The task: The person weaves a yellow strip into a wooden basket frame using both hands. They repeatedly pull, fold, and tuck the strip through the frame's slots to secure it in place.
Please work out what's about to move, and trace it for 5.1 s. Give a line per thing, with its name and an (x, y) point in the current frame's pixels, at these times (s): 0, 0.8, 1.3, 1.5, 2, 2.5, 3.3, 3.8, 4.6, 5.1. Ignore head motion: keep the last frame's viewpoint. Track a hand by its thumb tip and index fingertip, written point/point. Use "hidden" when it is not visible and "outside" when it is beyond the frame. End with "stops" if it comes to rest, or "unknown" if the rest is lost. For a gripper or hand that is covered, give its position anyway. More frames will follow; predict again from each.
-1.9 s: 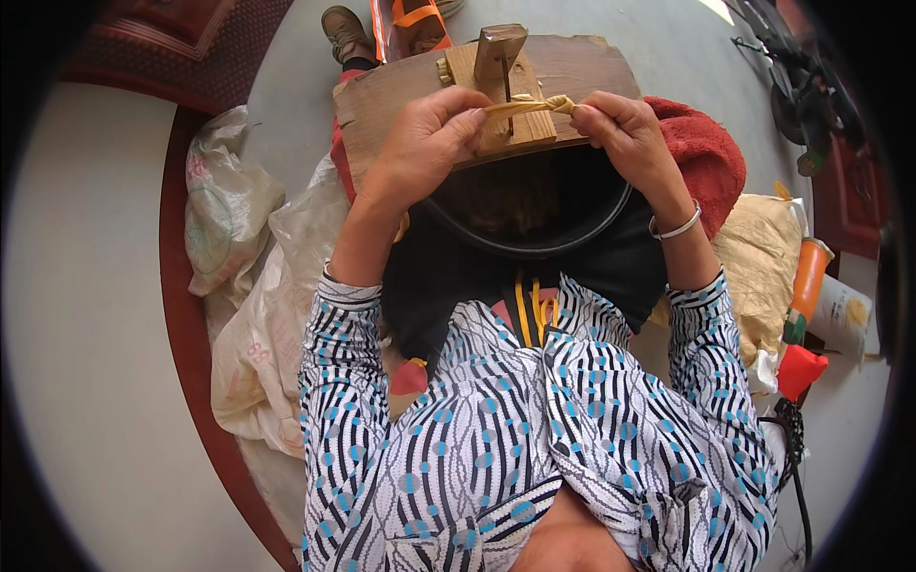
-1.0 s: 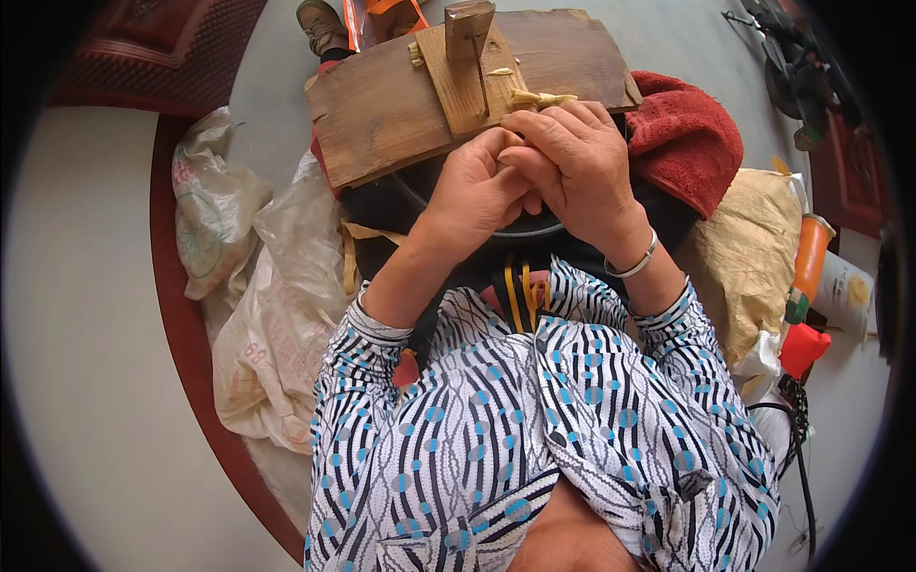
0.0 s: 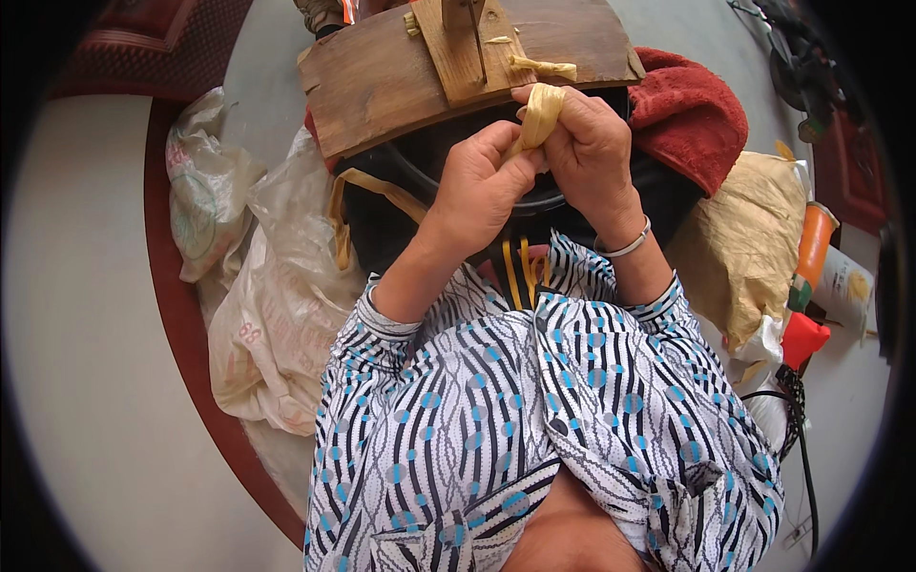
long yellow strip: (538, 120) (500, 143) (483, 168) (493, 156) (489, 85) (447, 61) (517, 162) (508, 122) (496, 149) (482, 161)
left hand: (537, 154)/(542, 144) (500, 145)/(488, 137) (466, 192)/(463, 186) (476, 178)/(470, 168) (463, 96)/(471, 91) (434, 57)/(428, 52) (482, 124)/(498, 137) (518, 165)/(520, 160) (507, 158)/(495, 127) (462, 182)/(459, 166)
right hand: (533, 112)/(524, 103) (505, 158)/(494, 143) (538, 115)/(516, 107) (510, 147)/(497, 110) (538, 68)/(530, 63) (526, 61)/(522, 53) (511, 167)/(477, 177) (503, 127)/(489, 106) (496, 156)/(482, 148) (554, 102)/(541, 71)

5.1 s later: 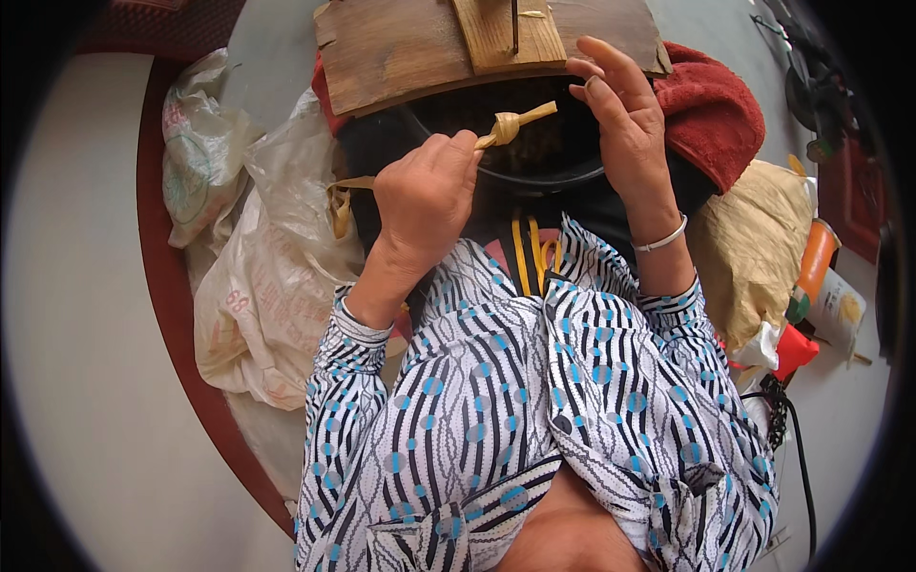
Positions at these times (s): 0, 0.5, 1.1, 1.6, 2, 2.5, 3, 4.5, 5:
long yellow strip: (499, 132) (538, 124) (497, 30) (497, 56) (509, 209) (850, 273) (590, 76) (527, 100) (533, 157)
left hand: (476, 152)/(475, 135) (520, 126)/(524, 134) (483, 19)/(479, 23) (521, 75)/(529, 87) (528, 106)/(522, 135) (811, 78)/(791, 94) (582, 113)/(589, 103) (514, 131)/(509, 120) (501, 154)/(502, 172)
right hand: (581, 79)/(569, 47) (566, 110)/(555, 107) (538, 23)/(535, 19) (510, 55)/(521, 47) (511, 202)/(509, 213) unknown

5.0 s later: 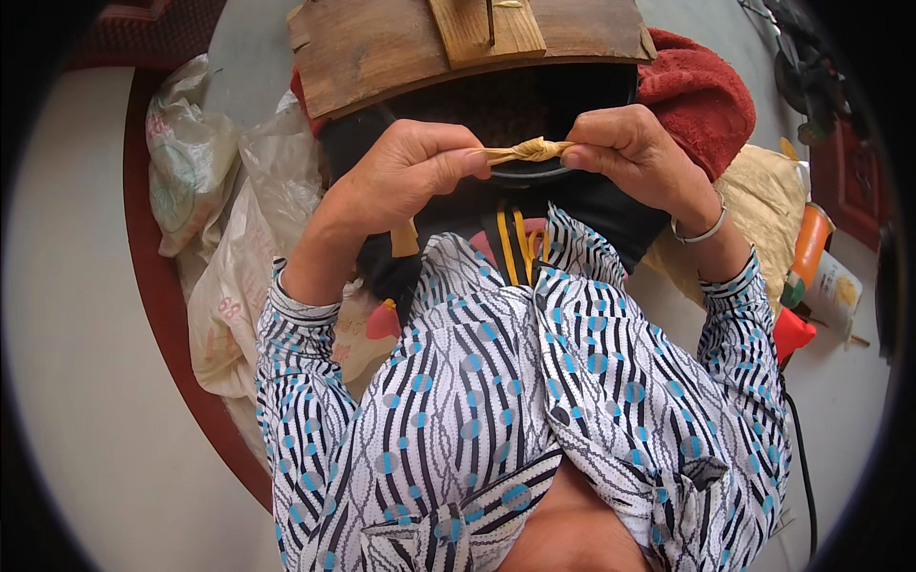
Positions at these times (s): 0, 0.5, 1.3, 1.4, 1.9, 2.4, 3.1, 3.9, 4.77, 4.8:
long yellow strip: (518, 152) (495, 42) (501, 57) (471, 182) (569, 147) (639, 50) (531, 110) (519, 117) (520, 124) (521, 114)
left hand: (485, 150)/(487, 168) (472, 44)/(484, 62) (505, 47)/(506, 68) (526, 58)/(536, 93) (539, 70)/(556, 115) (646, 106)/(653, 75) (520, 122)/(524, 88) (484, 134)/(488, 142) (501, 121)/(507, 131) (498, 109)/(506, 119)
right hand: (563, 154)/(581, 150) (541, 39)/(532, 32) (507, 38)/(507, 22) (496, 28)/(509, 22) (552, 183)/(500, 174) (617, 54)/(616, 13) (536, 101)/(500, 107) (583, 71)/(565, 61) (545, 131)/(543, 114) (547, 117)/(543, 103)

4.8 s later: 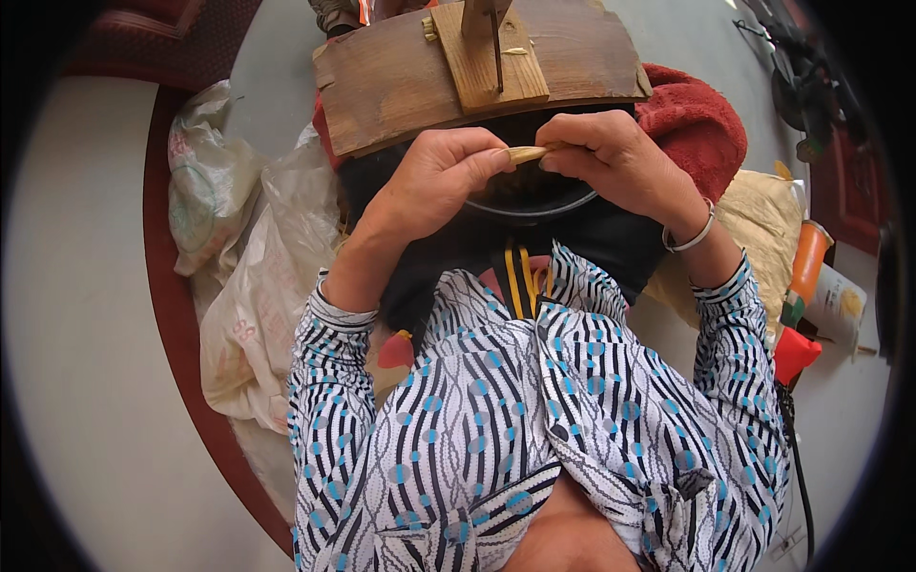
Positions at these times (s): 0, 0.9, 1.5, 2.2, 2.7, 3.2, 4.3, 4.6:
long yellow strip: (524, 153) (490, 86) (679, 145) (467, 194) (463, 194) (512, 172) (406, 171) (452, 205)
left hand: (503, 149)/(511, 158) (475, 78)/(476, 81) (623, 62)/(615, 111) (467, 219)/(465, 201) (456, 204)/(460, 170) (515, 203)/(528, 210) (430, 170)/(438, 149) (419, 221)/(438, 179)
right hand: (547, 155)/(544, 142) (526, 70)/(527, 60) (706, 223)/(620, 178) (471, 195)/(481, 190) (459, 197)/(443, 200) (513, 159)/(485, 151) (503, 228)/(498, 189) (475, 212)/(466, 165)

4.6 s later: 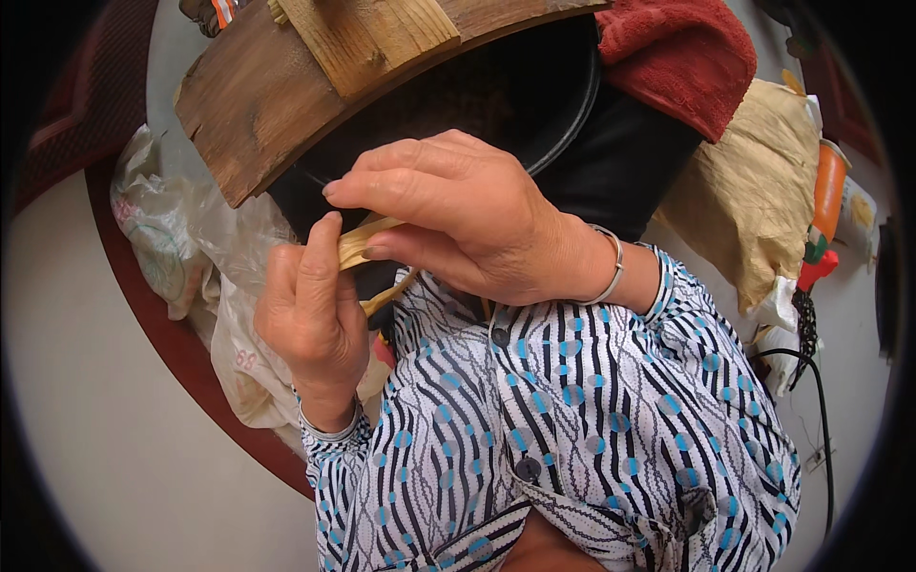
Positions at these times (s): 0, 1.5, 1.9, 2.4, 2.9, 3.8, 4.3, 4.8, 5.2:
long yellow strip: (358, 245) (395, 117) (413, 152) (410, 118) (432, 179) (434, 184) (434, 147) (357, 30) (339, 40)
left hand: (337, 258)/(335, 213) (400, 152)/(404, 137) (402, 164)/(385, 126) (417, 138)/(390, 96) (429, 195)/(441, 174) (394, 207)/(403, 203) (413, 157)/(433, 177) (327, 38)/(343, 34) (319, 41)/(310, 33)
right hand: (378, 259)/(349, 201) (392, 103)/(396, 94) (403, 144)/(388, 171) (418, 129)/(403, 118) outside (484, 179)/(514, 162) (455, 154)/(449, 134) outside (439, 3)/outside

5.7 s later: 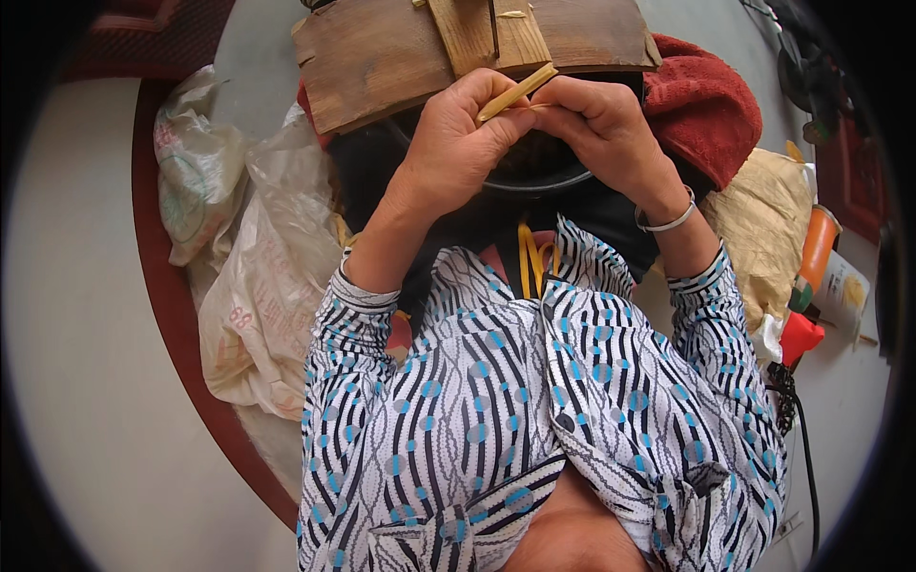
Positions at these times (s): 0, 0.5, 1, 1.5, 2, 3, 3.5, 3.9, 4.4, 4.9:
long yellow strip: (512, 94) (543, 150) (587, 212) (589, 124) (541, 113) (506, 115) (517, 121) (521, 125) (522, 139) (494, 24)
left hand: (531, 108)/(530, 100) (554, 163)/(556, 180) (571, 227)/(577, 227) (553, 147)/(568, 122) (543, 143)/(542, 138) (516, 131)/(496, 88) (501, 155)/(503, 143) (492, 140)/(488, 121) (517, 147)/(514, 176) (462, 30)/(464, 23)
right hand: (531, 113)/(537, 110) (552, 148)/(548, 77) (581, 180)/(594, 180) (556, 137)/(532, 97) (539, 94)/(535, 88) (509, 128)/(498, 119) (561, 73)/(532, 69) (549, 141)/(556, 135) (544, 155)/(535, 133) (548, 20)/(545, 14)

